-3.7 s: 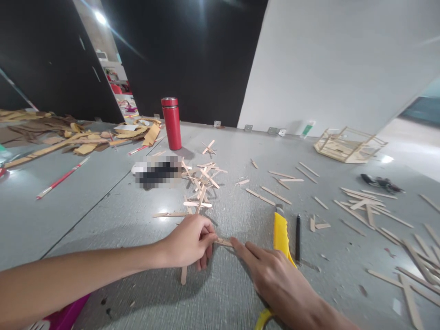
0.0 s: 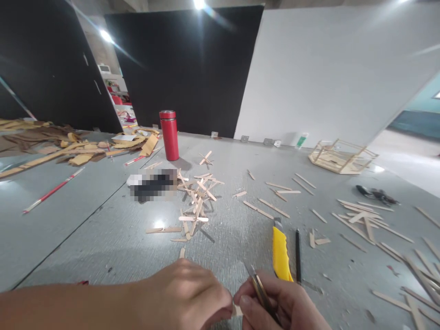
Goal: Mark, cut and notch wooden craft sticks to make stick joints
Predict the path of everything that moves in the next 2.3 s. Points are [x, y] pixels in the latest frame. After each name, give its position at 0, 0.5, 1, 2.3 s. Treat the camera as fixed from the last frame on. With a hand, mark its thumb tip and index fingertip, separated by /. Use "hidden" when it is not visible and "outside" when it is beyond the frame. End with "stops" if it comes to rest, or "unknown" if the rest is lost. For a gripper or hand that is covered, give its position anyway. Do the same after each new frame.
wooden craft stick: [236, 310] [235, 289] [231, 271] [215, 265]
left hand: [229, 303]/[225, 318] [225, 284]/[231, 291] [227, 266]/[221, 287] [215, 260]/[204, 277]

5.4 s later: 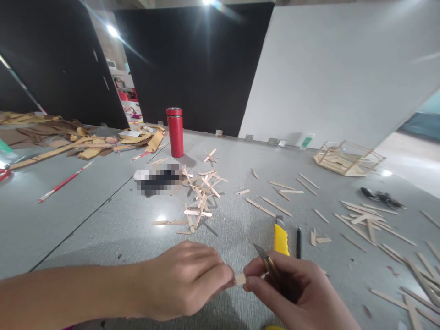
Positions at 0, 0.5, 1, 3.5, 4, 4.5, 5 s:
wooden craft stick: [239, 280] [237, 287] [221, 286] [237, 267] [237, 253] [230, 253] [217, 261]
slim metal craft knife: hidden [267, 275] [265, 275] hidden [276, 247] [247, 260] [225, 269]
left hand: [227, 280]/[230, 287] [229, 281]/[228, 295] [218, 254]/[209, 268] [223, 269]/[233, 272] [223, 252]/[229, 262] [225, 246]/[223, 263] [221, 253]/[210, 268]

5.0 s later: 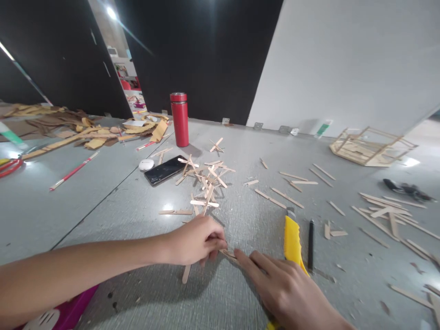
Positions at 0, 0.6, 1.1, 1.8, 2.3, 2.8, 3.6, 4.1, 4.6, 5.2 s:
right hand: [256, 274]/[233, 254] [265, 277]/[234, 252] [262, 280]/[234, 253] [266, 282]/[237, 255] [270, 280]/[239, 251] [266, 281]/[237, 252] [269, 286]/[240, 253] [269, 282]/[239, 250] [274, 284]/[238, 252] [266, 279]/[236, 252]

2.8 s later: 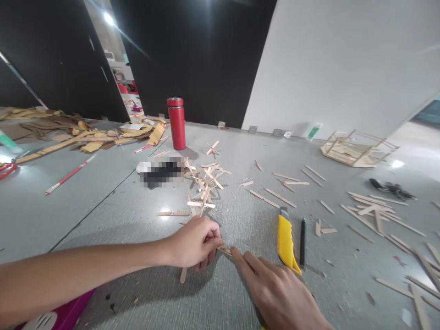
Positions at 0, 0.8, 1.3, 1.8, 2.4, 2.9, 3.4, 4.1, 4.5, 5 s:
right hand: [260, 276]/[232, 250] [263, 281]/[235, 251] [263, 277]/[234, 248] [268, 279]/[233, 250] [260, 275]/[232, 250] [260, 277]/[232, 250] [262, 275]/[234, 249] [261, 277]/[234, 251] [254, 272]/[234, 250] [254, 270]/[234, 252]

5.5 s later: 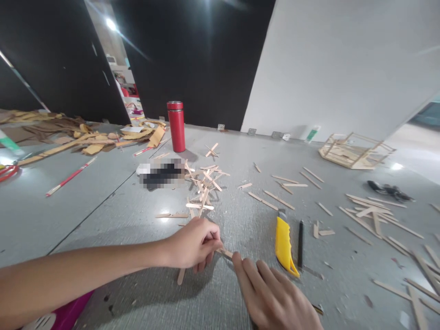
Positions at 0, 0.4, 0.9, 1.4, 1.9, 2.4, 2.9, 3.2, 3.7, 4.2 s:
wooden craft stick: [224, 252] [224, 251] [224, 252] [224, 252] [223, 251] [223, 252] [222, 251] [222, 251] [224, 251] [238, 249]
slim metal craft knife: [317, 309] [313, 305] [314, 305] [312, 304] [304, 293] [310, 299] [306, 297] [304, 293] [313, 301] [271, 246]
left hand: [227, 243]/[216, 255] [226, 244]/[216, 255] [226, 244]/[216, 255] [226, 244]/[215, 254] [229, 244]/[219, 251] [227, 243]/[218, 252] [226, 243]/[218, 252] [228, 244]/[218, 250] [227, 241]/[219, 250] [226, 252]/[232, 254]
right hand: [258, 285]/[236, 256] [256, 282]/[234, 254] [256, 281]/[235, 254] [254, 282]/[234, 253] [252, 276]/[232, 255] [255, 277]/[234, 253] [252, 275]/[232, 253] [250, 273]/[232, 261] [254, 270]/[235, 251] [245, 240]/[239, 252]

